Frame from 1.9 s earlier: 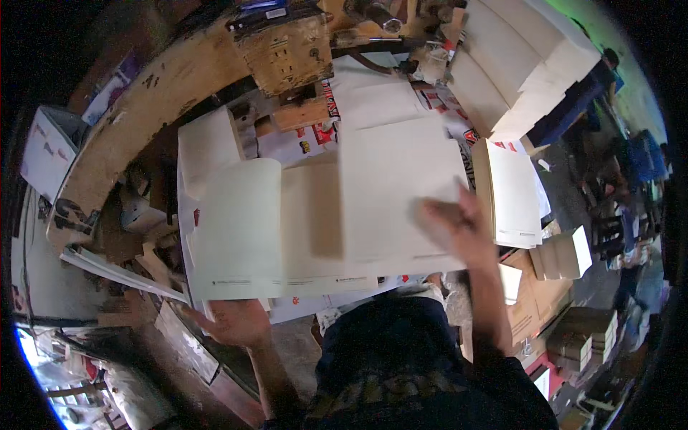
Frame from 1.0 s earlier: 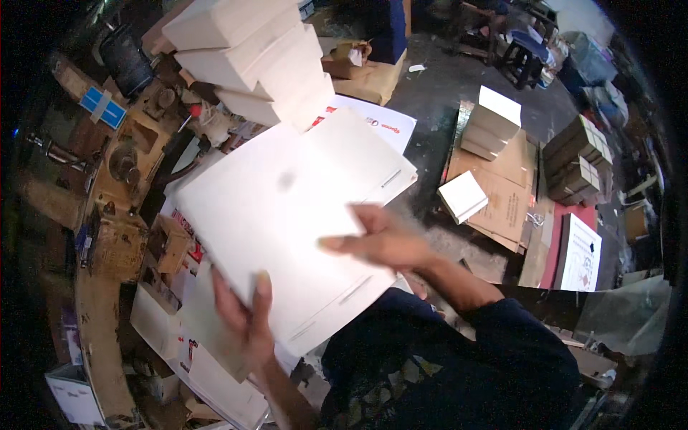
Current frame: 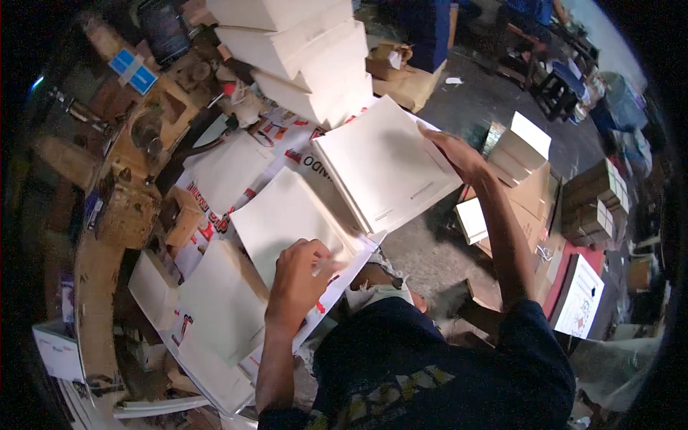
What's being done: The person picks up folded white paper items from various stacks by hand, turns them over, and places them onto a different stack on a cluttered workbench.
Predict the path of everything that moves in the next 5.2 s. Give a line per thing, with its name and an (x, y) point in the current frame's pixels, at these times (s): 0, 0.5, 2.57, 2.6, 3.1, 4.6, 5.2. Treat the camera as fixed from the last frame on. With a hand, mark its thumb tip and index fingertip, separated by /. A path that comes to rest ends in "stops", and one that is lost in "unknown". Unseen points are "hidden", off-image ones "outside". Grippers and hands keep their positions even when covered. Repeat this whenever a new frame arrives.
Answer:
gathered white paper sheets: (389, 163) (321, 185) hidden hidden hidden hidden hidden
gathered white paper sheets: hidden hidden (379, 174) (379, 173) (377, 172) (208, 325) (447, 137)
left hand: (336, 261)/(319, 253) (273, 331)/(240, 312) (219, 368)/(198, 347) (232, 370)/(213, 345) (333, 261)/(323, 249) (193, 353)/(176, 336) (394, 186)/(381, 177)
right hand: (416, 136)/(418, 127) (349, 189)/(344, 161) (412, 158)/(426, 142) (417, 166)/(431, 149) (420, 168)/(430, 149) (239, 316)/(224, 279) (489, 153)/(485, 141)

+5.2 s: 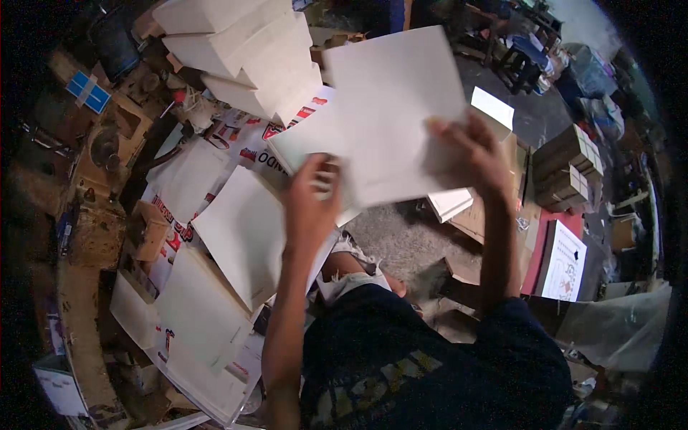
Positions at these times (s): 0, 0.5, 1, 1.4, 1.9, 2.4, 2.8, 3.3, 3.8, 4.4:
gathered white paper sheets: (398, 113) (404, 126) (338, 152) (264, 220) (247, 228) (186, 316) hidden hidden hidden hidden
gathered white paper sheets: hidden hidden hidden hidden hidden hidden (337, 161) (341, 156) (336, 153) (262, 230)
left hand: (348, 169)/(335, 162) (352, 201)/(326, 186) (270, 257)/(264, 261) (252, 311)/(227, 292) (208, 344)/(206, 345) (185, 347)/(172, 344) (204, 393)/(198, 391) (296, 265)/(276, 247) (204, 317)/(194, 304) (199, 354)/(194, 345)
right hand: (442, 122)/(438, 113) (437, 124)/(438, 114) (360, 148)/(358, 130) (295, 201)/(304, 166) (269, 228)/(269, 201) (211, 322)/(205, 300) (357, 155)/(367, 131) (379, 137)/(387, 131) (370, 137)/(368, 122) (275, 219)/(278, 190)

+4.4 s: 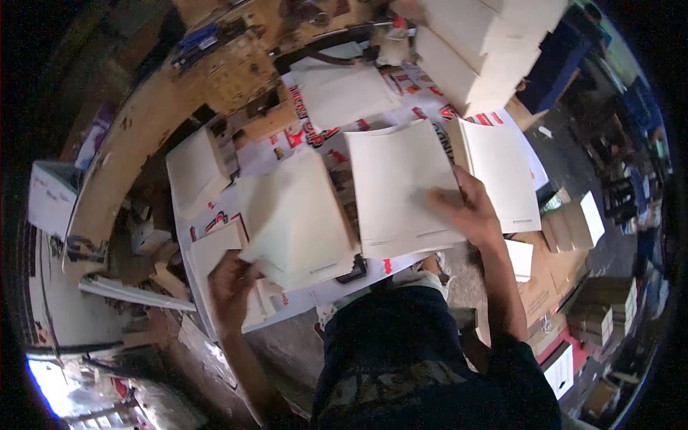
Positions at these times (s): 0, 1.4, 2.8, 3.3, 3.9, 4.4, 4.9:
gathered white paper sheets: (403, 188) (586, 167) (413, 177) (408, 176) (262, 228) (221, 283) (221, 283)
left hand: (257, 263)/(254, 251) (518, 209)/(514, 188) (331, 272)/(314, 243) (208, 291)/(217, 277) (229, 266)/(218, 251) (221, 282)/(209, 277) (207, 293)/(201, 288)
right hand: (433, 189)/(440, 166) (599, 198)/(596, 184) (465, 194)/(478, 164) (440, 192)/(438, 163) (302, 258)/(295, 219) (410, 268)/(408, 250) (419, 256)/(422, 232)

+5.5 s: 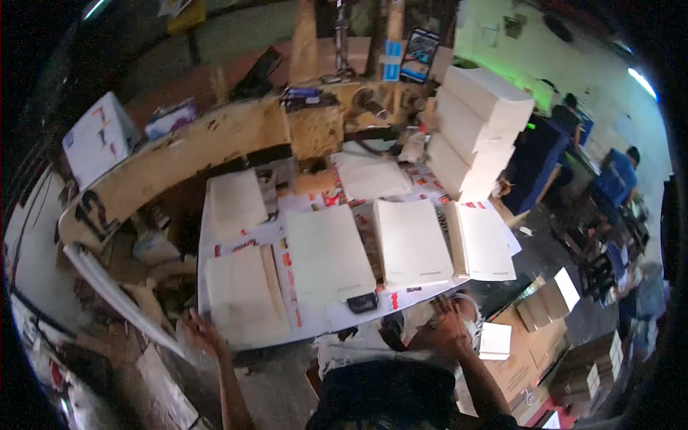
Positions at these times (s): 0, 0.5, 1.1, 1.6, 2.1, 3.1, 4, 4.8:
loose creased white sheets: (371, 175) (371, 175) (371, 175) (377, 169) (470, 223) (423, 339) (421, 333) (426, 320)
left hand: (195, 314)/(192, 307) (192, 306)/(184, 298) (312, 195)/(310, 187) (352, 189)/(361, 169) (419, 235)/(428, 213) (366, 334)/(367, 321) (395, 358)/(388, 310) (379, 339)/(372, 303)
right hand: (426, 325)/(436, 298) (444, 323)/(456, 304) (434, 318)/(435, 307) (433, 318)/(436, 305) (454, 326)/(455, 316) (467, 330)/(469, 330) (460, 339)/(458, 341) (462, 324)/(461, 322)

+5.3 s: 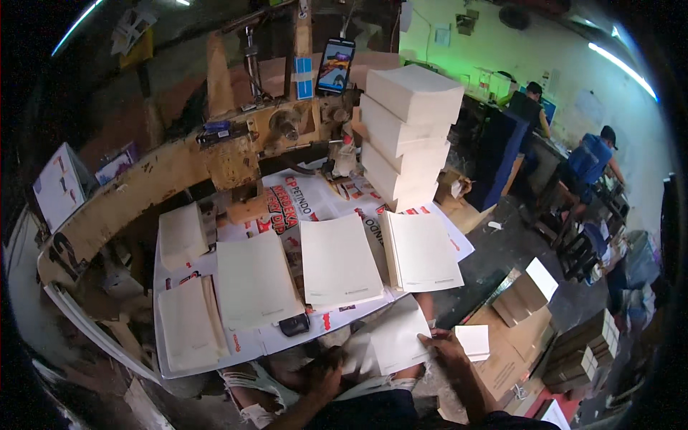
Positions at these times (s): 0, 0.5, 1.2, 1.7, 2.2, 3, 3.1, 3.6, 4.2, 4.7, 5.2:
gathered white paper sheets: (425, 250) (425, 250) (425, 250) (425, 250) (416, 245) (347, 257) (347, 259) (333, 240) (256, 269) (269, 249) (273, 267)
left hand: (341, 366)/(341, 348) (346, 363)/(339, 340) (401, 369)/(400, 323) (378, 342)/(383, 325) (359, 294)/(354, 279) (283, 322)/(277, 300) (281, 321)/(277, 301) (220, 294)/(222, 299) (208, 315)/(200, 298) (253, 277)/(243, 262) (262, 291)/(258, 279)
right hand: (425, 335)/(425, 335) (420, 334)/(421, 335) (408, 339)/(423, 339) (477, 278)/(482, 280) (440, 265)/(452, 255) (392, 252)/(392, 247) (393, 251)/(393, 247) (371, 245)/(375, 233) (284, 280)/(295, 264) (312, 239)/(314, 207) (360, 102)/(353, 88)

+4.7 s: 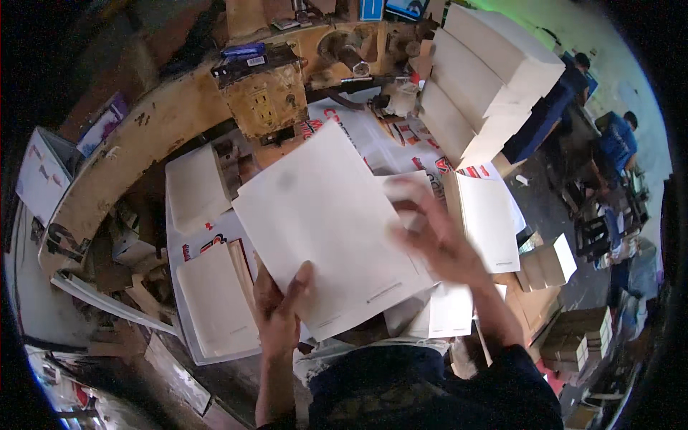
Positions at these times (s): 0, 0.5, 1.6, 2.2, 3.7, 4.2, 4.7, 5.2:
gathered white paper sheets: (328, 231) (324, 243) (337, 248) (337, 248) (336, 252) (335, 251) (389, 239) (579, 258)
left hand: (310, 272)/(287, 241) (311, 272)/(302, 252) (313, 276)/(304, 254) (313, 275)/(308, 255) (311, 276)/(302, 259) (311, 273)/(306, 251) (351, 267)/(332, 231) (509, 261)/(509, 247)
right hand: (395, 227)/(396, 180) (433, 37)/(427, 19) (432, 27)/(427, 8) (436, 34)/(427, 17) (434, 38)/(421, 19) (445, 55)/(440, 35) (474, 212)/(437, 224) (602, 283)/(588, 268)

